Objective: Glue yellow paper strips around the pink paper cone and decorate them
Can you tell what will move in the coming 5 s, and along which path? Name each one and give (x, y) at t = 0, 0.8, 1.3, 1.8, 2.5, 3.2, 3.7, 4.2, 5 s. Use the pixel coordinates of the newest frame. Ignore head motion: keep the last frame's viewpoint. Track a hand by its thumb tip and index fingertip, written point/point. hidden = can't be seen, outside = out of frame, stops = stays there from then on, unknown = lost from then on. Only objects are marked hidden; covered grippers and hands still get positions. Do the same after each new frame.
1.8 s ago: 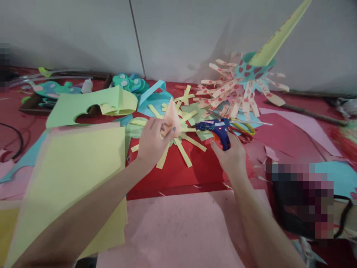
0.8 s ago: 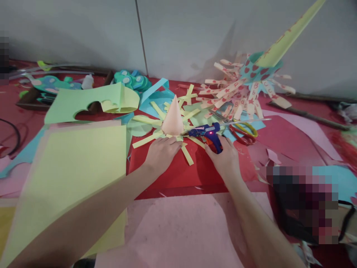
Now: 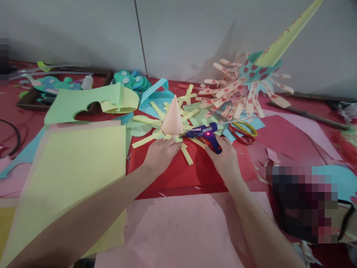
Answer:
blue hot glue gun: (207, 134) (207, 134) (208, 135) (210, 135) (216, 132) stops
left hand: (177, 145)/(179, 145) (178, 145)/(179, 146) (177, 146)/(179, 146) (178, 146)/(177, 147) (178, 143)/(178, 144) (181, 146)/(176, 140) (185, 150)/(181, 145) (187, 155)/(180, 145) (186, 154)/(177, 137)

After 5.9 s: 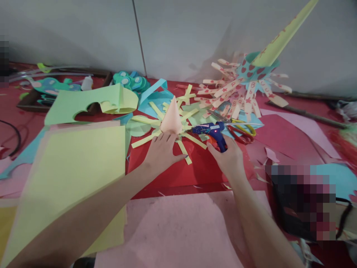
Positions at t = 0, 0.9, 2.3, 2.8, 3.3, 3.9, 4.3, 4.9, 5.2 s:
blue hot glue gun: (214, 132) (214, 132) (221, 129) (224, 127) (226, 125) (219, 128) (214, 131) (209, 132) (209, 133)
left hand: (186, 154)/(177, 140) (186, 154)/(176, 136) (165, 106)/(166, 100) (173, 90)/(173, 92) (174, 87)/(173, 88) (174, 133)/(175, 133) (173, 138)/(172, 138) (178, 144)/(178, 139) (177, 142)/(176, 139)
right hand: (208, 143)/(214, 138) (208, 143)/(214, 138) (215, 139)/(220, 134) (218, 137)/(222, 131) (220, 136)/(224, 129) (214, 138)/(219, 132) (210, 140)/(214, 134) (205, 142)/(211, 136) (205, 143)/(211, 136)

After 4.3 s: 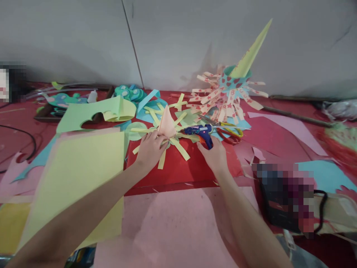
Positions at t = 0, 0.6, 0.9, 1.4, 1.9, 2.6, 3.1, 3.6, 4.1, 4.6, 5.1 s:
left hand: (166, 141)/(166, 141) (171, 147)/(171, 142) (170, 145)/(169, 142) (168, 146)/(170, 144) (174, 149)/(172, 141) (174, 150)/(177, 147) (174, 150)/(177, 146) (174, 150)/(177, 147) (175, 150)/(177, 146) (175, 151)/(177, 148) (177, 155)/(179, 152)

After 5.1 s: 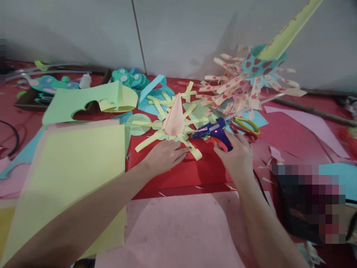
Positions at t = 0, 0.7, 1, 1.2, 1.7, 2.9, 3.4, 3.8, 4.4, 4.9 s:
blue hot glue gun: (215, 131) (220, 129) stops
left hand: (186, 153)/(187, 150) (185, 153)/(188, 148) (186, 154)/(191, 146) (185, 153)/(192, 143) (186, 153)/(193, 144) (192, 161)/(195, 153) (193, 165)/(196, 159) (192, 166)/(196, 160) (192, 169)/(197, 160) (190, 161)/(192, 151)

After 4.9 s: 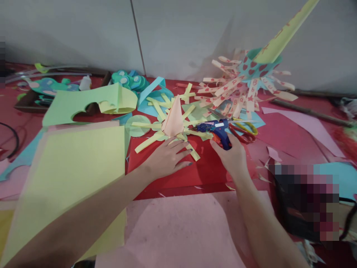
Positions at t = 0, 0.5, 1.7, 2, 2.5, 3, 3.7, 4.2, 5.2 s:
blue hot glue gun: (218, 129) (218, 129) (218, 129) (219, 129) (223, 127) (226, 125) (235, 122) (231, 123) (225, 126)
pink paper cone with yellow strips: (174, 121) (174, 121) (174, 122) (174, 121) (178, 120) (176, 118) (176, 114) (177, 106) (176, 120)
left hand: (189, 162)/(191, 151) (189, 161)/(191, 149) (169, 135)/(171, 134) (174, 132)/(168, 110) (173, 127)/(169, 103) (183, 97)/(185, 101) (175, 82)/(176, 85) (180, 92)/(178, 81) (183, 139)/(185, 138)
right hand: (211, 140)/(217, 137) (211, 140)/(216, 137) (211, 140)/(217, 136) (213, 139)/(219, 134) (216, 137)/(223, 132) (219, 136)/(225, 130) (227, 133)/(230, 128) (225, 134)/(229, 127) (218, 135)/(224, 129)

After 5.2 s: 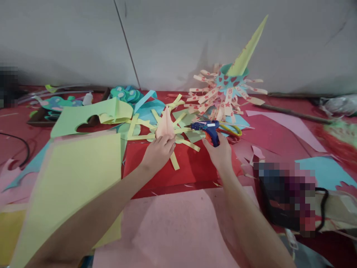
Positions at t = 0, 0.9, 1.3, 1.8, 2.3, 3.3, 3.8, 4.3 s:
left hand: (173, 143)/(175, 142) (171, 146)/(172, 141) (171, 147)/(174, 141) (171, 148)/(178, 142) (170, 149)/(179, 144) (169, 150)/(181, 147) (174, 151)/(181, 146) (173, 152)/(179, 145)

